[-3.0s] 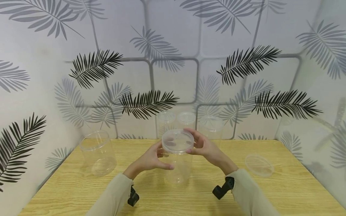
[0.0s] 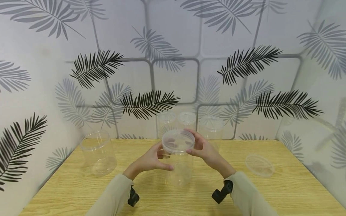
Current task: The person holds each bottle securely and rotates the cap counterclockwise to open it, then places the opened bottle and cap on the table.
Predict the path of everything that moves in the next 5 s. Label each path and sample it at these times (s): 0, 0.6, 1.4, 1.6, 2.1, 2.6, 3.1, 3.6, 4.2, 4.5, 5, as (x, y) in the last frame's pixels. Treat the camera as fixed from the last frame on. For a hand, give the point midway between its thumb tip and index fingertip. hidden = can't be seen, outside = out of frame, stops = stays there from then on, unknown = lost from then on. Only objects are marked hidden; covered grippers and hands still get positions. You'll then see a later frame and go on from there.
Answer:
wide clear plastic jar: (178, 164) (178, 164) (159, 151) (153, 147) (143, 141) (138, 139) (137, 139) stops
wide clear plastic lid: (178, 141) (180, 136) (201, 137) (207, 140) (220, 147) (230, 153) (232, 158) (231, 163) (229, 169) stops
left hand: (175, 149) (175, 149) (157, 140) (152, 138) (145, 134) (139, 131) (137, 133) (137, 134) (136, 134) (136, 132) (134, 127)
right hand: (184, 137) (187, 132) (204, 133) (208, 135) (220, 139) (227, 145) (226, 150) (221, 156) (219, 163) (218, 162) (216, 150)

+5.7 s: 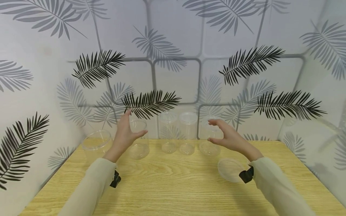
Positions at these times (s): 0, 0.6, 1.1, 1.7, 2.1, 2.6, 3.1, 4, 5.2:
narrow clear plastic jar: (169, 134) (169, 134) (169, 134) (169, 134) (168, 133) (168, 134) (168, 134) (169, 137) (180, 152)
small clear plastic lid: (169, 117) (169, 117) (169, 117) (169, 117) (168, 116) (167, 116) (167, 117) (168, 117) (181, 132)
left hand: (143, 118) (159, 125) (164, 129) (164, 127) (165, 127) (167, 127) (167, 128) (169, 129) (179, 144)
right hand: (206, 129) (190, 120) (181, 116) (175, 114) (174, 114) (172, 115) (172, 115) (174, 115) (184, 129)

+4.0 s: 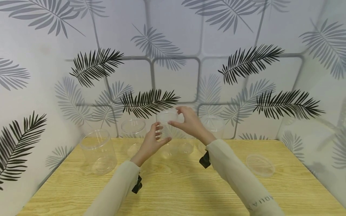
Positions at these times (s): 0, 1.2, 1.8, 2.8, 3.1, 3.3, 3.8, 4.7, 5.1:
narrow clear plastic jar: (168, 136) (179, 152) (181, 154) (182, 160) (182, 158) (182, 157) (182, 158) (182, 161) (181, 158)
small clear plastic lid: (167, 116) (181, 131) (182, 133) stops
left hand: (168, 128) (178, 143) (181, 143) stops
right hand: (173, 114) (183, 129) (184, 130) (187, 130) stops

